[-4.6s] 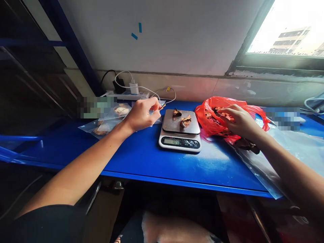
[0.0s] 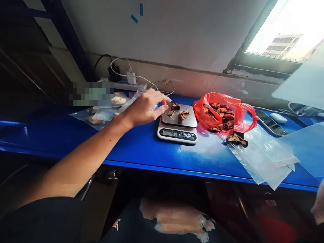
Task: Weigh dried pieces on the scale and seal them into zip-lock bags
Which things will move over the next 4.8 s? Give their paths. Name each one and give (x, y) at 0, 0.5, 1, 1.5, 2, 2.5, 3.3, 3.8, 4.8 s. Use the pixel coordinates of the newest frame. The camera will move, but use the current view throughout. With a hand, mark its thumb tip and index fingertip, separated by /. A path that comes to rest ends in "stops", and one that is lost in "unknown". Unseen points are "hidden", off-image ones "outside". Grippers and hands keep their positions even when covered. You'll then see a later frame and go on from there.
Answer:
clear zip-lock bag: (240, 148) (191, 155) (190, 156) (179, 160) (169, 147) (125, 159) (129, 140) (148, 128) (141, 113)
dark curled dried piece: (175, 107) (175, 107) (175, 107) (175, 107) (175, 107) (175, 107) (175, 112) (173, 99) hidden
tan rounded dried piece: (184, 115) (184, 115) (184, 115) (184, 115) (184, 115) (184, 115) (184, 107) (184, 100) hidden
left hand: (167, 108)/(171, 103) (182, 119)/(185, 120) (177, 129)/(179, 118) (173, 129)/(173, 116) (170, 110)/(156, 122) (162, 154)/(157, 105) (153, 127)/(145, 100) (169, 128)/(154, 89) (159, 101)/(137, 71)

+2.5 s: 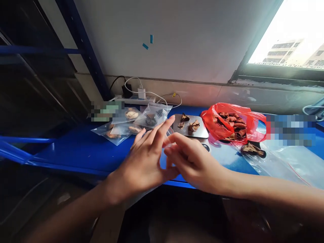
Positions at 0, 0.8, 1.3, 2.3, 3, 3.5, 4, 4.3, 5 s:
clear zip-lock bag: (147, 172) (145, 153) (163, 141) (157, 127) (160, 130) (162, 132) (174, 142) (183, 139) (174, 130)
small dried sliver: (181, 126) (181, 126) (181, 126) (181, 126) (184, 125) (173, 113) hidden hidden hidden
tan rounded dried piece: (194, 127) (196, 120) (198, 114) hidden hidden hidden hidden hidden hidden
left hand: (179, 167)/(173, 119) (168, 139)/(159, 114) (183, 140)/(168, 105) (173, 116)/(153, 90) (173, 123)/(157, 95) (183, 133)/(160, 100) (171, 113)/(167, 102) (171, 112)/(172, 116) (167, 109)/(164, 115)
right hand: (166, 152)/(163, 156) (179, 124)/(183, 126) (193, 87)/(192, 108) (199, 121)/(202, 122) (190, 129)/(180, 132) (177, 117)/(169, 113) (192, 121)/(193, 127) (198, 116)/(199, 107) (195, 115)/(198, 107)

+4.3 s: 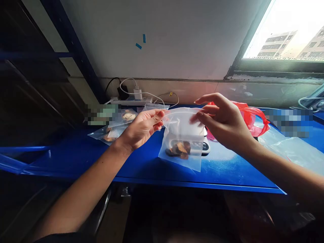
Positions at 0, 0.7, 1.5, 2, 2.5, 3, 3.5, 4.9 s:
clear zip-lock bag: (182, 138) (172, 130) (178, 157) (180, 176) (175, 164) (132, 108) (142, 111) (142, 111)
large brown and tan dried piece: hidden (250, 145) (250, 145) (250, 145) (250, 145) (251, 145) (251, 144) (189, 126)
left hand: (167, 112)/(170, 115) (164, 109)/(161, 115) (168, 122)/(167, 126) (179, 133)/(178, 137) (171, 125)/(171, 130) (117, 83)/(112, 86) (133, 91)/(126, 86) (141, 109)/(142, 104)
right hand: (195, 114)/(196, 106) (193, 114)/(195, 105) (197, 115)/(211, 130) (184, 137)/(183, 139) (184, 134)/(184, 136) (220, 100)/(217, 103) (244, 146)/(247, 138) (190, 120)/(187, 121)

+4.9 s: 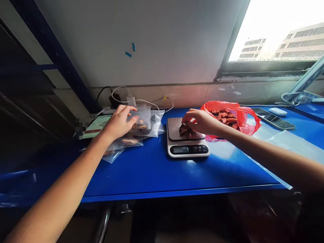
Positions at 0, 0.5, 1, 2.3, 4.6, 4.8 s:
left hand: (137, 117)/(137, 111) (138, 118)/(141, 116) (138, 119)/(142, 118) stops
right hand: (188, 123)/(184, 125) (214, 111)/(211, 110) (218, 119)/(216, 120) (223, 127)/(216, 119) (226, 121)/(222, 123) (225, 126)/(221, 128)

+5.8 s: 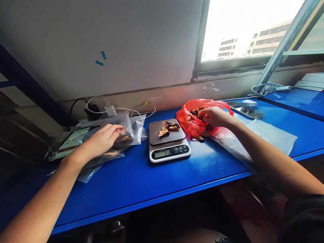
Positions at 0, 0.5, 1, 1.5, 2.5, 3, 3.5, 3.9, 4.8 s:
small brown dried piece: hidden hidden (199, 114) (196, 114) (167, 120) (171, 128) stops
thin dark dried piece: hidden hidden hidden hidden hidden hidden hidden (190, 121) (182, 126)
left hand: (119, 131)/(124, 128) (120, 131)/(124, 129) (119, 131)/(123, 129) (120, 131)/(124, 129) (120, 133)/(125, 130) (120, 133)/(125, 130) (121, 133)/(125, 130) (121, 132)/(126, 130) (172, 134)/(169, 131)
right hand: (206, 118)/(199, 120) (205, 115)/(198, 116) (204, 114)/(198, 113) (200, 115)/(198, 114) (167, 120)/(162, 118) (171, 116)/(172, 115) (195, 116)/(192, 111) (193, 126)/(188, 122) (189, 129)/(181, 128)

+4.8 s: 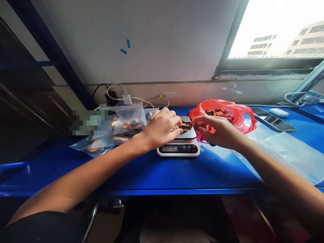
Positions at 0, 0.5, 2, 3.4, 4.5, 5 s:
small brown dried piece: (181, 125) (161, 107) (153, 112) (160, 115) (165, 121) (166, 123)
thin dark dried piece: (195, 124) (197, 122) (186, 125) (182, 121) (183, 123) hidden
left hand: (182, 131)/(179, 128) (159, 111)/(159, 111) (152, 110)/(153, 107) (155, 116)/(162, 116) (159, 121)/(167, 120) (161, 123)/(170, 123)
right hand: (201, 129)/(193, 126) (202, 128)/(194, 124) (197, 135)/(190, 130) (189, 127)/(185, 125) (184, 137)/(179, 137) (221, 115)/(220, 117)

